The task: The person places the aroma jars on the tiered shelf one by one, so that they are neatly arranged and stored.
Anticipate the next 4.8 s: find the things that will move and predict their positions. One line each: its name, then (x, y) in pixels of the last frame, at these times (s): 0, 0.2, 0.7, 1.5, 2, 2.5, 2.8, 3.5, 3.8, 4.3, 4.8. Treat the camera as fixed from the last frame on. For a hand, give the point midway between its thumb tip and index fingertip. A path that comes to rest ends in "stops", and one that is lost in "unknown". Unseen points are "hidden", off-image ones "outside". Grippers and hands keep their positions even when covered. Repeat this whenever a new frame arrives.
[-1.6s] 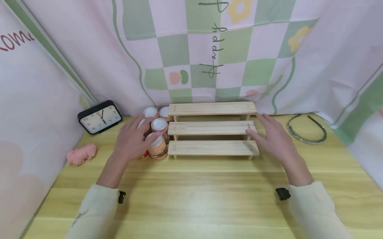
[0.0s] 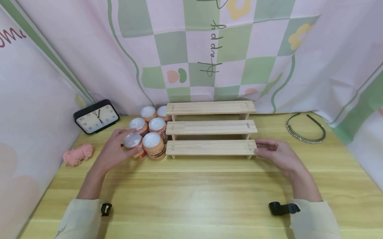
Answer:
orange aroma jar with white lid: (135, 145) (135, 145) (135, 145) (130, 140) (131, 134) (133, 127) (146, 125) (170, 126) (179, 124) (193, 120) (207, 113)
left hand: (147, 139) (147, 139) (143, 139) (139, 131) (138, 123) (140, 117) (153, 115) (175, 114) (184, 112) (199, 108) (214, 102)

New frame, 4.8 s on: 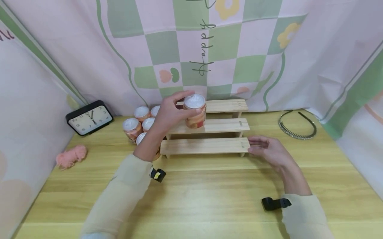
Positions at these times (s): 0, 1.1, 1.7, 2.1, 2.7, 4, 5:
orange aroma jar with white lid: (195, 111) (217, 99) (226, 94) (230, 92) stops
left hand: (206, 101) (228, 87) (238, 82) (242, 81) (241, 81) (204, 94) (176, 112)

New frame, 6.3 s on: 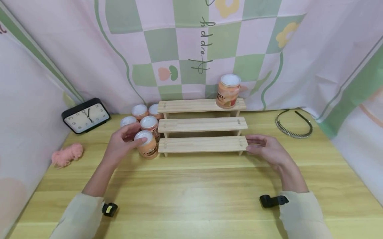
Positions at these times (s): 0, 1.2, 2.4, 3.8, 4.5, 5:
orange aroma jar with white lid: (147, 145) (147, 144) (147, 135) (165, 109) (170, 98) (172, 95)
left hand: (151, 131) (153, 138) (150, 125) (169, 100) (177, 87) (178, 84)

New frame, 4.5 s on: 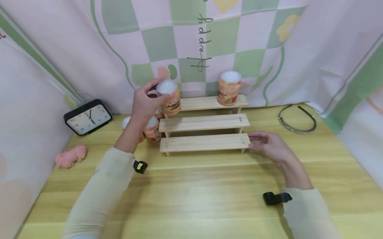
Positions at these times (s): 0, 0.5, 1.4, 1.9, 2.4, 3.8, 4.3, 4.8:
orange aroma jar with white lid: (127, 125) (127, 125) (127, 125) (127, 125) (127, 125) (127, 125) (127, 125) (137, 133)
left hand: (176, 86) (177, 83) (181, 81) (180, 81) (169, 87) (143, 112) (136, 115) (138, 120)

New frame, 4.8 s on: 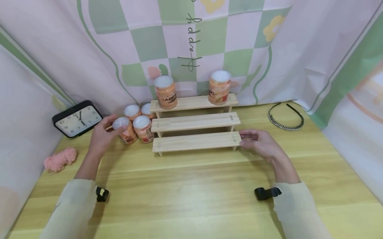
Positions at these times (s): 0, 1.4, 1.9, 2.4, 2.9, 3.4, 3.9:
orange aroma jar with white lid: (125, 130) (119, 127) (122, 123) (130, 122) (146, 120) (160, 119) (174, 119)
left hand: (129, 120) (124, 119) (127, 114) (135, 113) (152, 111) (167, 110) (180, 110)

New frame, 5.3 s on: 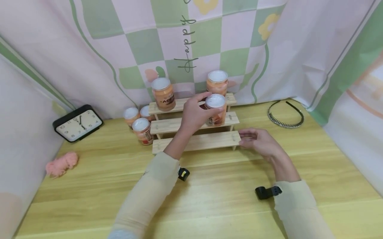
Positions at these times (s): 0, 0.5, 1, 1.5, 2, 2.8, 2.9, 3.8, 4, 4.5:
left hand: (226, 100) (231, 101) (225, 101) (197, 104) (171, 111) (145, 122) (146, 123) (150, 123) (149, 124) (145, 121)

